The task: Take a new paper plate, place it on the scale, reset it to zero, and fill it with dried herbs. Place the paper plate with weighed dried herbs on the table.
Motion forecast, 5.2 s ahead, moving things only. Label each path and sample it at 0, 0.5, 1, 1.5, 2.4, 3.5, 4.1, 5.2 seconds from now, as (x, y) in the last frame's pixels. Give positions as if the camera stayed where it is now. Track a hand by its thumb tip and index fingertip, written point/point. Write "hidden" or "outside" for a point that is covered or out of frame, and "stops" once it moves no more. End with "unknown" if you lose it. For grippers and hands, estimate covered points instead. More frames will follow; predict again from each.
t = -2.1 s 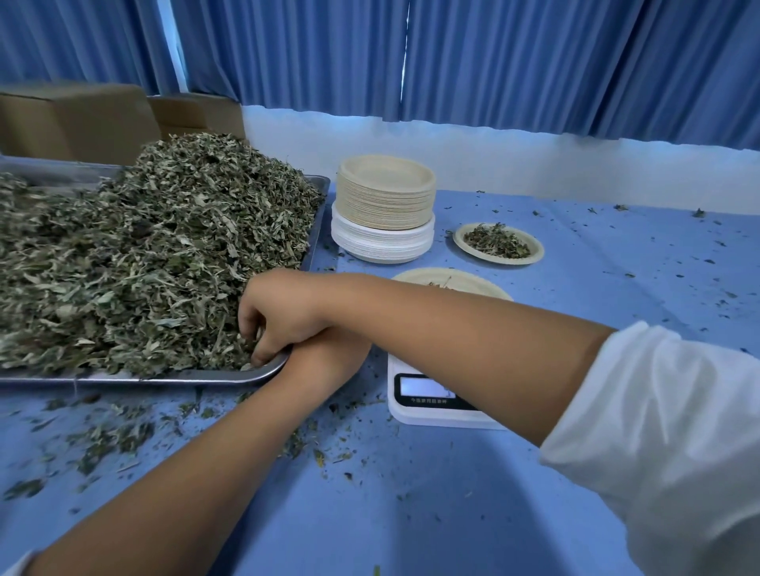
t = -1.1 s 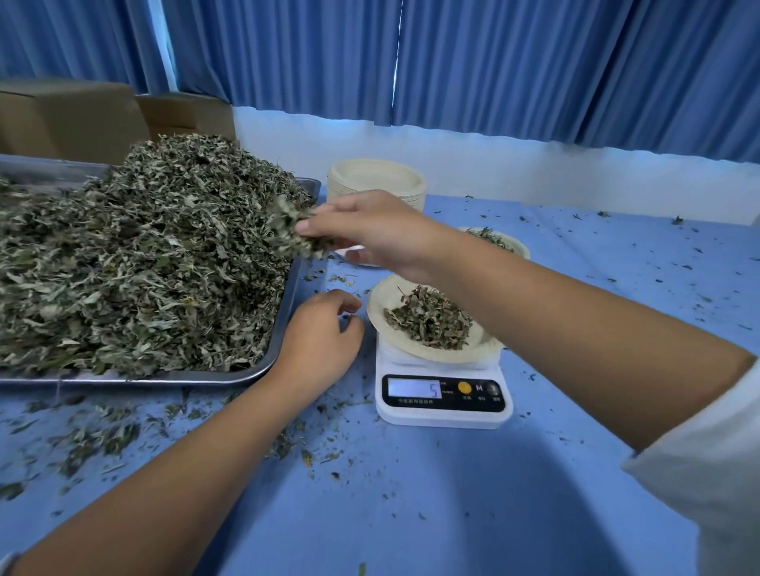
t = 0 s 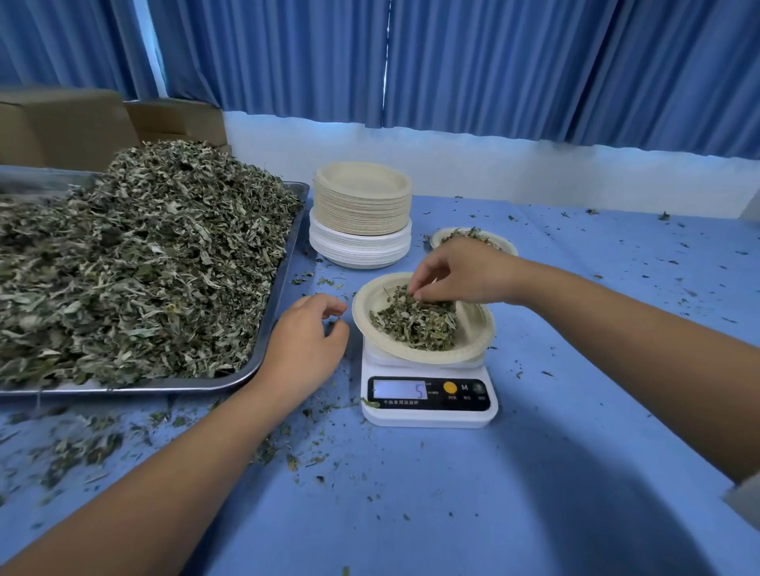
beige paper plate: (423, 318) (423, 318) (423, 318) (449, 317) (486, 280) (471, 269) stops
beige paper plate: (362, 181) (362, 181) (362, 181) (362, 181) (362, 181) (358, 178) (361, 164) (427, 314)
left hand: (338, 315)/(343, 300) (338, 315)/(343, 300) (340, 315)/(346, 302) (357, 323)/(371, 313) (353, 319)/(367, 310) (345, 312)/(357, 303) (345, 310)/(357, 301) (343, 319)/(355, 308)
right hand: (413, 295)/(407, 295) (408, 258)/(404, 263) (409, 260)/(406, 265) (488, 303)/(476, 302) (523, 293)/(529, 287) (373, 192)/(369, 212) (380, 168)/(370, 182) (456, 358)/(436, 351)

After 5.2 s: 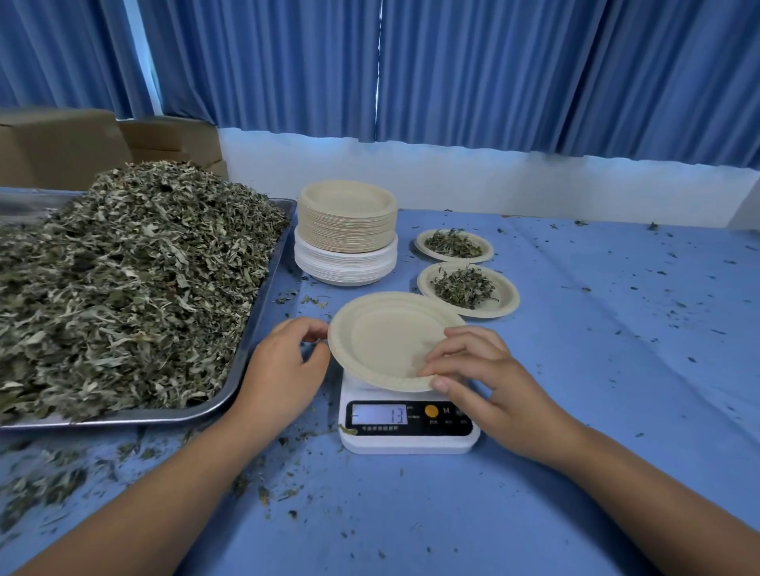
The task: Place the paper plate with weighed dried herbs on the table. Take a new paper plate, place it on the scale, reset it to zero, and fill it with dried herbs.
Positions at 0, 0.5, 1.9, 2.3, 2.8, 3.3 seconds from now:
beige paper plate: (398, 340) (377, 335) stops
pinch of dried herbs: hidden hidden hidden (212, 312) (213, 243) (389, 287)
left hand: (323, 340)/(336, 329) (316, 348)/(334, 342) (308, 338)/(310, 337) (307, 339)/(307, 342) (311, 341)/(326, 340) (315, 342)/(329, 336)
right hand: (436, 381)/(417, 373) (494, 349)/(481, 331) (216, 345)/(195, 296) (211, 322)/(207, 302) (202, 244)/(207, 224) (381, 278)/(380, 269)

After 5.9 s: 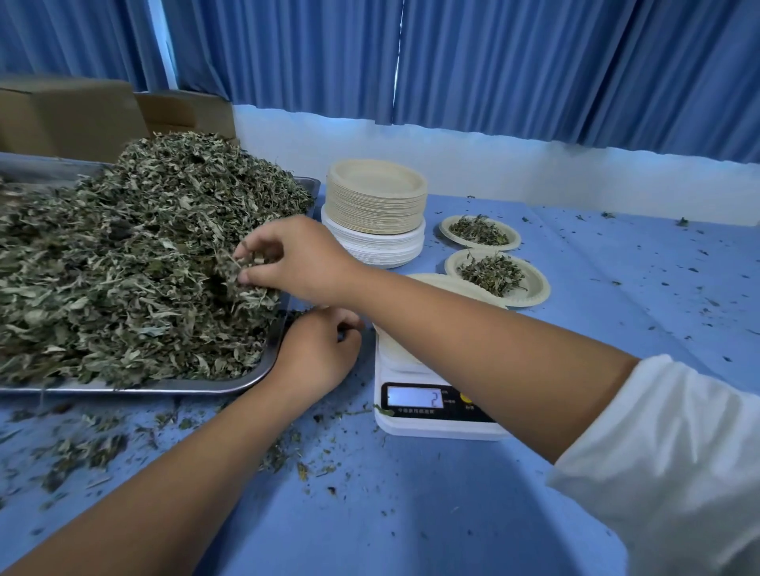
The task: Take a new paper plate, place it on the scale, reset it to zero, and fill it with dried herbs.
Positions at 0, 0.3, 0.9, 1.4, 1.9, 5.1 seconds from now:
pinch of dried herbs: (249, 276) (284, 227) (442, 289) (433, 304) hidden hidden
right hand: (241, 275)/(242, 259) (279, 226)/(281, 210) (438, 293)/(437, 279) (427, 311)/(422, 296) (434, 277)/(431, 270) (274, 228)/(274, 215)

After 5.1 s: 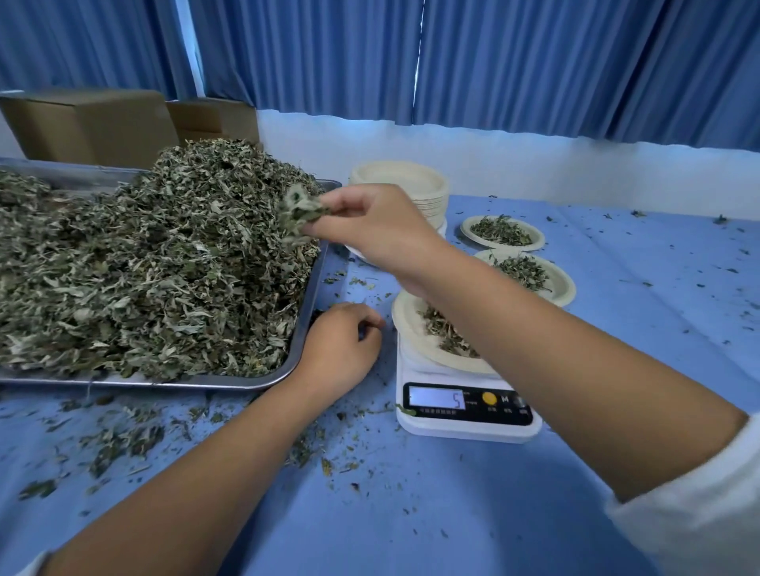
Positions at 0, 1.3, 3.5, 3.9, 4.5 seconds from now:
pinch of dried herbs: (300, 210) (453, 307) hidden hidden hidden
pinch of dried herbs: hidden hidden (259, 301) (270, 243) (477, 293)
left hand: (367, 322)/(379, 317) (375, 328)/(393, 325) unknown
right hand: (300, 231)/(300, 218) (480, 309)/(441, 306) (249, 292)/(244, 281) (273, 243)/(280, 225) (472, 291)/(489, 288)

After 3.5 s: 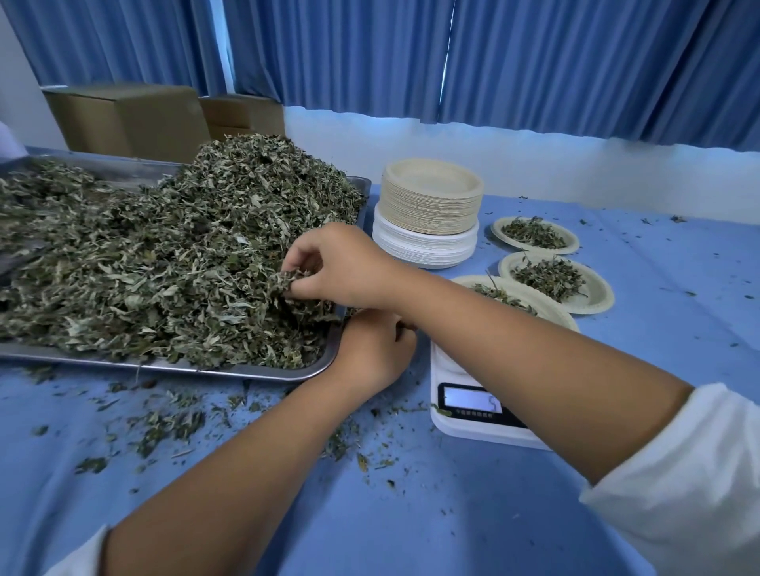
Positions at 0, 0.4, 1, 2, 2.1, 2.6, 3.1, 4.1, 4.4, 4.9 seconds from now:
beige paper plate: (505, 309) (505, 309) (505, 309) (505, 309) (505, 309) (505, 309) (505, 309) (505, 309) (502, 325) (547, 303)
pinch of dried herbs: (297, 295) (313, 238) (517, 295) (551, 269) (551, 269) (524, 298) (519, 319) hidden hidden hidden
right hand: (288, 285)/(283, 275) (317, 238)/(323, 220) (512, 294)/(530, 291) (549, 271)/(564, 283) (550, 271)/(564, 283) (528, 294)/(536, 307) (541, 307)/(513, 309) (568, 287)/(543, 284) (558, 321)/(569, 329) (604, 313)/(604, 327)

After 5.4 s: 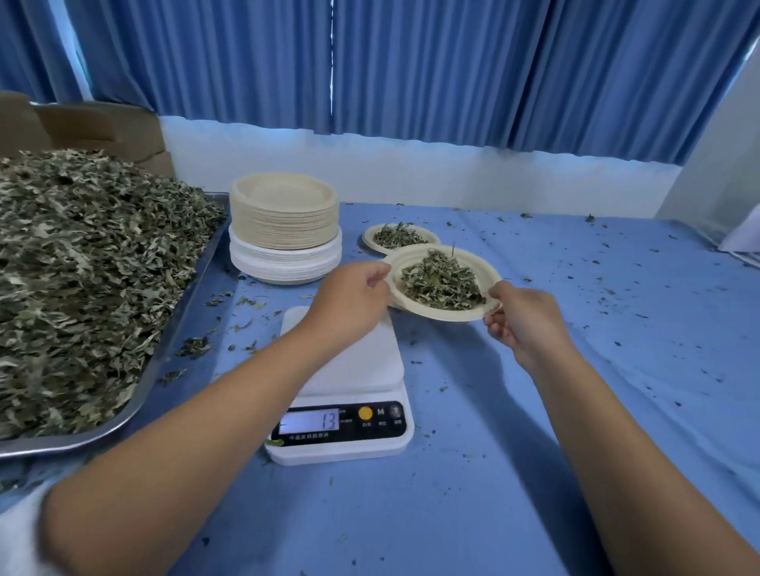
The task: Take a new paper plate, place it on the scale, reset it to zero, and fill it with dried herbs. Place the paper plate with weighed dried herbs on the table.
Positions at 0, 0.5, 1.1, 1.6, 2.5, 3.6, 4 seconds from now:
beige paper plate: (442, 281) (502, 262) (491, 264) (490, 263) (478, 263) stops
beige paper plate: (283, 194) (283, 194) (283, 194) (283, 194) (283, 190) (296, 179) (329, 284)
left hand: (378, 280)/(389, 261) (449, 265)/(454, 276) (448, 267)/(452, 270) (449, 263)/(450, 271) (263, 201)/(258, 218) (279, 191)/(287, 200) (305, 332)/(317, 326)
right hand: (492, 292)/(486, 302) (541, 279)/(540, 282) (520, 278)/(522, 281) (524, 269)/(530, 283) (295, 204)/(291, 207) (310, 204)/(305, 206) (358, 327)/(343, 314)

